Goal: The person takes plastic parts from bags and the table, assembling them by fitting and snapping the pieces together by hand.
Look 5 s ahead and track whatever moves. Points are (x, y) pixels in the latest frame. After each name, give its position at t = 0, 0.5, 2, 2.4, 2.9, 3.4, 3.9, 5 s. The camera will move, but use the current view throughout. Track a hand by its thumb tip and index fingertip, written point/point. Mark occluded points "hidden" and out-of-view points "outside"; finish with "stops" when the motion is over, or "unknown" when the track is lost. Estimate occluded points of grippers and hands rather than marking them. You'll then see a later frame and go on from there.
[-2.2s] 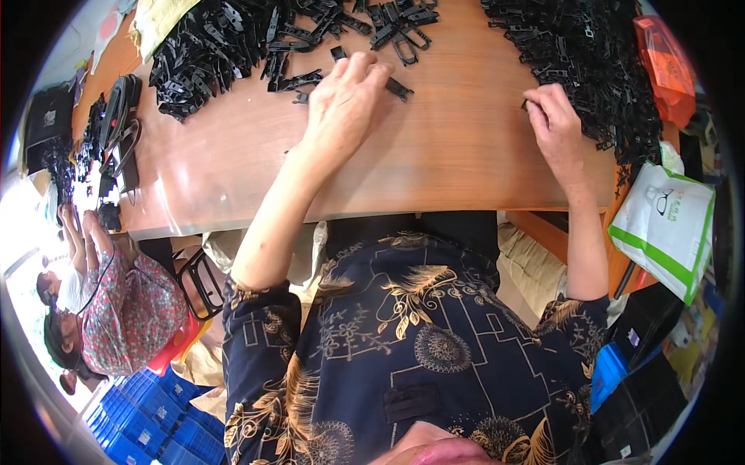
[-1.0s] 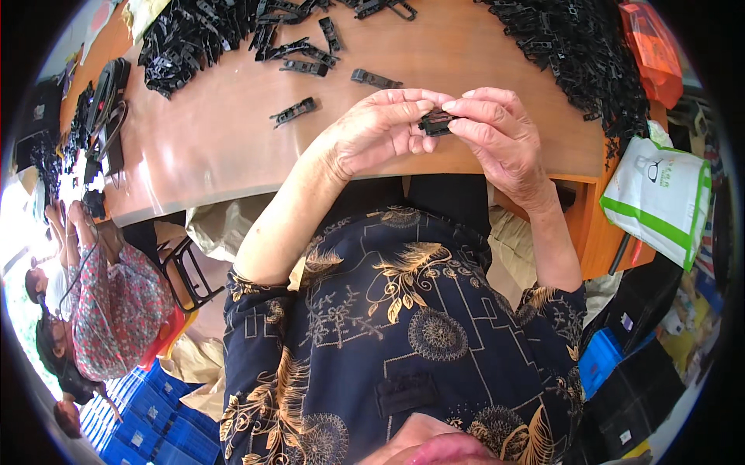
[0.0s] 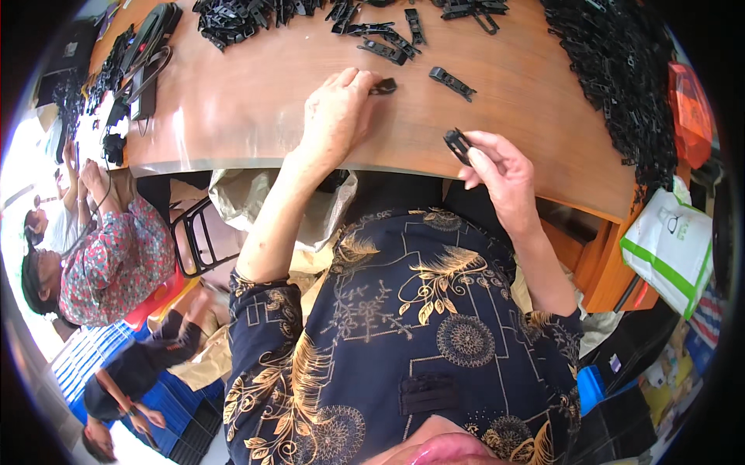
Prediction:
small black plastic clip: (459, 144) (444, 137) hidden hidden hidden hidden hidden hidden
black plastic buckle frame: (459, 146) (443, 138) hidden hidden hidden hidden hidden hidden
long black plastic lever: (380, 86) (437, 123) hidden hidden hidden hidden hidden hidden
long black plastic lever: (452, 83) (452, 83) (452, 83) (442, 89) (439, 117) stops
small black plastic clip: hidden hidden hidden hidden (523, 69) (517, 70) (535, 91) (506, 161)
black plastic buckle frame: (485, 21) (485, 21) (485, 21) (485, 21) (485, 21) (491, 28) (497, 83) (506, 161)
left hand: (374, 99)/(378, 77) (427, 140)/(437, 90) (432, 97)/(426, 110) (426, 95)/(432, 80) (419, 119)/(427, 104) (471, 33)/(471, 24) (466, 87)/(491, 63) (502, 168)/(496, 154)
right hand: (471, 152)/(461, 137) (459, 136)/(446, 125) (591, 99)/(587, 86) (591, 98)/(586, 89) (564, 75)/(560, 66) (517, 76)/(523, 64) (551, 89)/(541, 76) (514, 173)/(519, 155)

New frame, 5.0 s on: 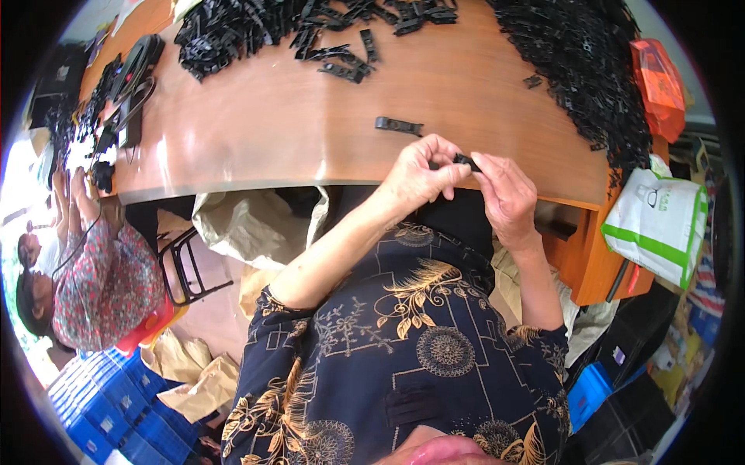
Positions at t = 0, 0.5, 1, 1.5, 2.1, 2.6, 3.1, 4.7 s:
long black plastic lever: (398, 126) (422, 146) (443, 204) (444, 227) (351, 196) (291, 195) (284, 209) hidden
small black plastic clip: (468, 163) (455, 173) (443, 197) (443, 217) (366, 180) (300, 178) (291, 193) hidden
black plastic buckle frame: (463, 160) (456, 177) (446, 201) (445, 223) (362, 187) (295, 185) (287, 200) hidden
left hand: (464, 170)/(458, 157) (402, 156)/(406, 138) (428, 211)/(431, 198) (440, 225)/(441, 212) (376, 192)/(370, 184) (301, 186)/(305, 188) (280, 193)/(296, 195) (260, 215)/(285, 204)
right hand: (477, 173)/(477, 154) (468, 178)/(464, 166) (454, 203)/(450, 192) (458, 234)/(458, 219) (375, 185)/(367, 178) (304, 169)/(309, 169) (286, 182)/(298, 181) (375, 197)/(371, 194)

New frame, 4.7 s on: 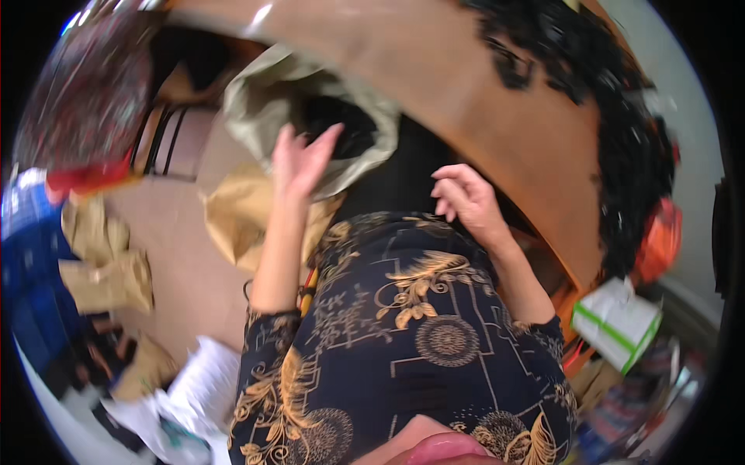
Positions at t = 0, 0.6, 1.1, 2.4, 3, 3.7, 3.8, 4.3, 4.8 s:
small black plastic clip: hidden (598, 174) hidden (570, 183) (571, 182) (582, 184) (583, 187) (569, 173) (535, 164)
black plastic buckle frame: hidden hidden hidden hidden (583, 123) (590, 188) (588, 189) (582, 178) (545, 163)
long black plastic lever: hidden (499, 58) (500, 104) (469, 79) (469, 79) (469, 79) (469, 79) (469, 79) (463, 71)
left hand: (290, 123)/(313, 129) (477, 75)/(499, 66) (475, 106)/(490, 93) (549, 70)/(561, 71) (554, 102)/(561, 104) (555, 190)/(561, 169) (554, 188)/(559, 168) (549, 178)/(549, 162) (454, 82)/(445, 59)
right hand: (444, 181)/(438, 175) (581, 204)/(581, 199) (592, 189)/(592, 172) (560, 195)/(566, 193) (559, 190)/(565, 191) (566, 189)/(566, 186) (566, 192)/(567, 188) (548, 187)/(559, 179) (519, 177)/(526, 164)

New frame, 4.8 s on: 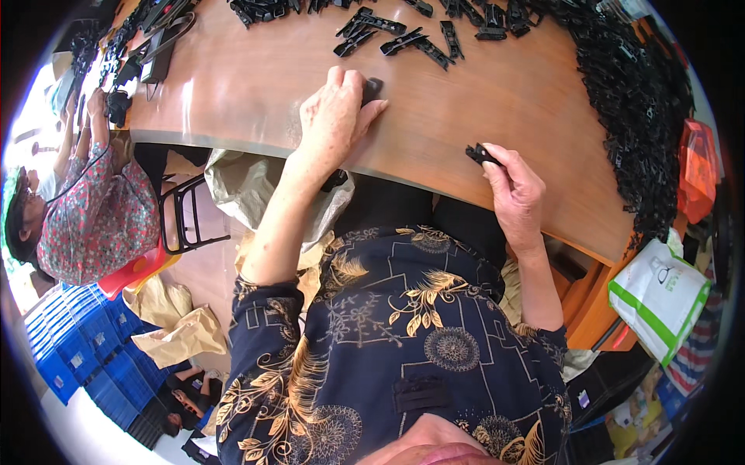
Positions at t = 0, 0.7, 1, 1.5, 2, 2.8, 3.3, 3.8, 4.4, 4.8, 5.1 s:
small black plastic clip: (480, 155) (441, 141) (454, 149) (483, 157) (466, 148) (439, 116) stops
black plastic buckle frame: (480, 155) (441, 141) (454, 149) (483, 157) (466, 148) (439, 116) stops
long black plastic lever: (370, 91) (433, 130) (448, 143) (480, 156) (467, 148) (439, 116) stops
black plastic buckle frame: hidden hidden hidden hidden hidden (508, 79) (519, 136) (514, 145) (516, 147) (524, 139) (515, 139)
small black plastic clip: hidden hidden hidden hidden hidden (583, 143) (535, 140) (518, 146) (516, 146) (527, 137) (517, 135)
long black plastic lever: (452, 40) (452, 40) (452, 40) (452, 40) (452, 40) (452, 40) (452, 40) (452, 40) (452, 44) (495, 54) (503, 118)
left hand: (381, 98)/(361, 81) (418, 109)/(434, 102) (440, 139)/(446, 130) (483, 168)/(477, 124) (475, 141)/(454, 131) (493, 85)/(499, 79) (509, 148)/(525, 124) (513, 155)/(525, 124) (439, 37)/(456, 34) (485, 62)/(481, 58) (507, 98)/(511, 111)
right hand: (486, 166)/(487, 149) (451, 146)/(447, 136) (459, 154)/(456, 145) (492, 163)/(490, 147) (581, 157)/(594, 145) (589, 153)/(591, 150) (545, 157)/(547, 147) (532, 165)/(530, 149) (520, 158)/(522, 138) (533, 146)/(532, 132) (526, 147)/(525, 133)

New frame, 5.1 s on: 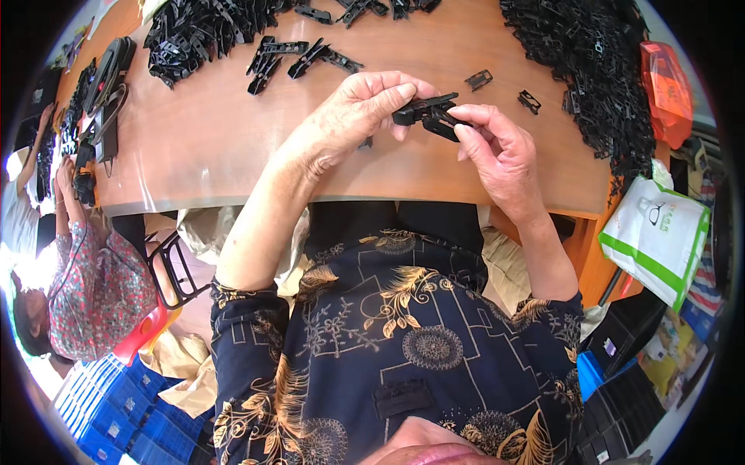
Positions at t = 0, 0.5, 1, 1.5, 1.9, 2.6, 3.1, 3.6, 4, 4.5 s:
black plastic buckle frame: (442, 126) (437, 140) (441, 147) (446, 151) (410, 161) stops
small black plastic clip: (442, 121) (437, 136) (443, 147) (448, 151) (410, 161) stops
long black plastic lever: (423, 108) (419, 129) (435, 144) (441, 150) (410, 161) stops
small black plastic clip: (478, 79) (478, 79) (478, 79) (478, 79) (471, 80) (469, 110) (477, 105) (461, 103) (445, 141) (452, 155)
black plastic buckle frame: hidden hidden hidden hidden hidden hidden (374, 14) (438, 96) (442, 142) (453, 156)
left hand: (419, 86)/(432, 96) (416, 105)/(424, 114) (449, 150)/(440, 115) (457, 154)/(450, 125) (301, 76)/(290, 68) (383, 1)/outside (367, 22)/outside (423, 74)/(451, 77) (436, 112)/(467, 123) (414, 131)/(417, 149)
right hand: (458, 130)/(452, 115) (450, 145)/(446, 130) (456, 157)/(452, 142) (462, 158)/(462, 144) (479, 85)/(472, 72) (485, 124)/(478, 113) (486, 116)/(487, 109) (481, 122)/(476, 109) (468, 157)/(461, 148) (474, 164)/(461, 147)

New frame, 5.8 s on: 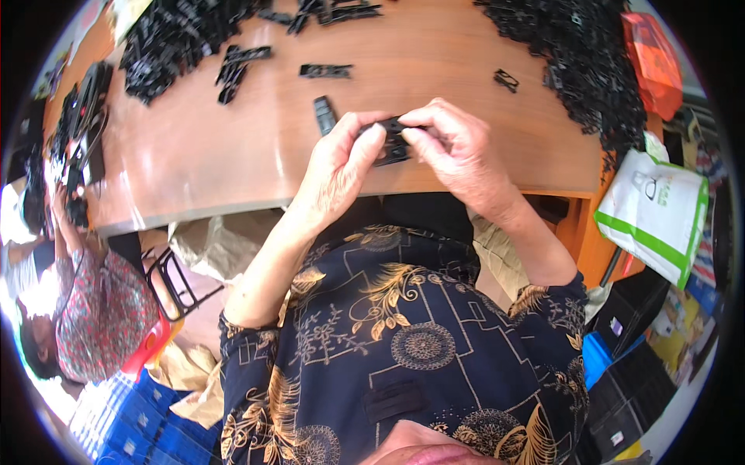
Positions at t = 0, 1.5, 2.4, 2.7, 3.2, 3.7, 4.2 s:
small black plastic clip: (393, 128) (411, 90) (411, 90) (411, 90) (411, 90) (411, 90) hidden
small black plastic clip: (505, 80) (503, 69) (460, 98) (478, 94) (459, 98) (455, 91) (409, 91)
black plastic buckle frame: (393, 128) (411, 90) (411, 90) (411, 90) (411, 90) (411, 90) hidden
long black plastic lever: (385, 127) (411, 90) (411, 90) (411, 90) (411, 90) (411, 90) hidden
black plastic buckle frame: hidden (439, 8) (441, 93) (472, 98) (459, 102) (456, 93) (409, 92)
long black plastic lever: (326, 71) (326, 71) (326, 71) (326, 71) (326, 71) (326, 71) (368, 75)
left hand: (385, 128)/(390, 120) (426, 21)/(412, 20) (465, 110)/(455, 89) (475, 116)/(477, 88) (466, 116)/(467, 84) (394, 93)/(395, 73) (326, 69)/(339, 68)
right hand: (408, 135)/(407, 127) (497, 82)/(504, 80) (463, 116)/(471, 110) (481, 107)/(484, 105) (470, 112)/(469, 103) (462, 106)/(460, 80) (424, 94)/(420, 82)

